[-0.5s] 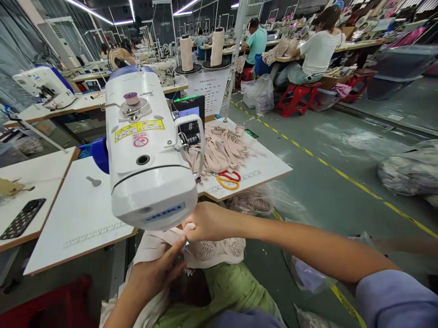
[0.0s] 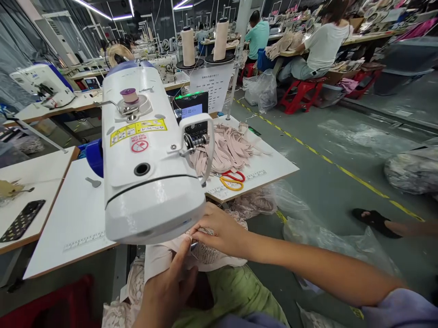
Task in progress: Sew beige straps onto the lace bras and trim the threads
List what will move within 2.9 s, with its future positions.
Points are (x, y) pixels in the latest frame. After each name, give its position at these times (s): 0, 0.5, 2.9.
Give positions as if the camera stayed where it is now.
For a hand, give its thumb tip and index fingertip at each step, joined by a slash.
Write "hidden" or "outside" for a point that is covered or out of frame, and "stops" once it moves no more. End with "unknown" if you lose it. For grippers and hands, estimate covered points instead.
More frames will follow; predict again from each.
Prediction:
beige lace bra: (198, 251) (198, 249) (209, 240)
left hand: (187, 264)/(186, 238) (186, 264)/(185, 237) (193, 253)/(186, 228)
right hand: (195, 234)/(192, 237) (203, 236)/(192, 238) (182, 206)/(176, 197)

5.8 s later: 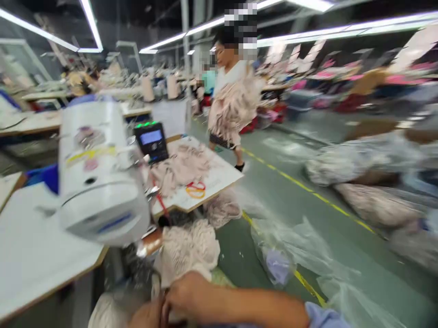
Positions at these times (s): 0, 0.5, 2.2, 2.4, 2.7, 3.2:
red and yellow scissors: (196, 190) (196, 190) hidden hidden (175, 307) (177, 310)
beige lace bra: hidden (176, 262) (154, 294) (161, 281) (167, 273) (168, 271)

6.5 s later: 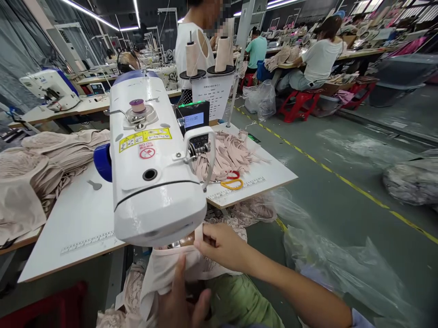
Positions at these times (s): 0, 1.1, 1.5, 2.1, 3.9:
beige lace bra: (188, 262) (205, 258) (210, 256) (204, 251) (223, 266)
left hand: (199, 288)/(176, 256) (194, 265)/(181, 239) (194, 264)/(181, 239) (190, 264)/(164, 242) (229, 306)/(207, 274)

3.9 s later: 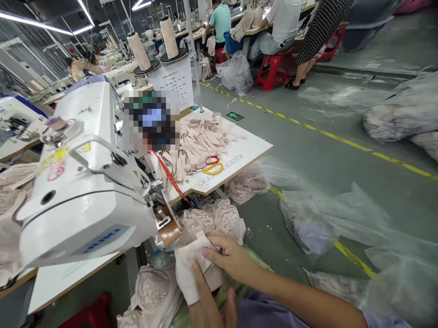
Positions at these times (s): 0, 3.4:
beige lace bra: (152, 296) (155, 322)
left hand: (217, 283)/(191, 261) outside
right hand: (205, 248)/(211, 260) (203, 248)/(202, 228)

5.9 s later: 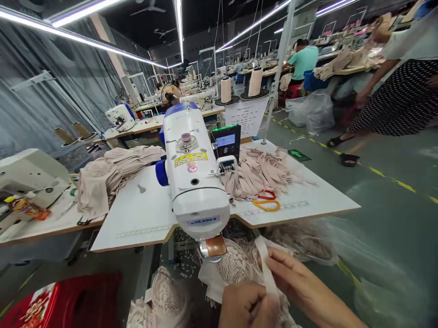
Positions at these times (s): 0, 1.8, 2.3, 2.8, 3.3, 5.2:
right hand: (266, 257)/(259, 259) (219, 219)/(218, 220) (219, 219)/(218, 221) unknown

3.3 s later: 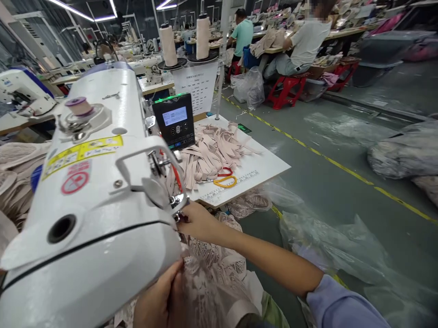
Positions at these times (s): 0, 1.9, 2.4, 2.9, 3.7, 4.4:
beige lace bra: (212, 282) (212, 286) (212, 281) (213, 277) (194, 290) (204, 303)
left hand: (179, 276)/(182, 260) (194, 276)/(184, 254) (193, 272)/(182, 250) (187, 275)/(175, 257) (161, 267)/(153, 268) (177, 270)/(174, 265)

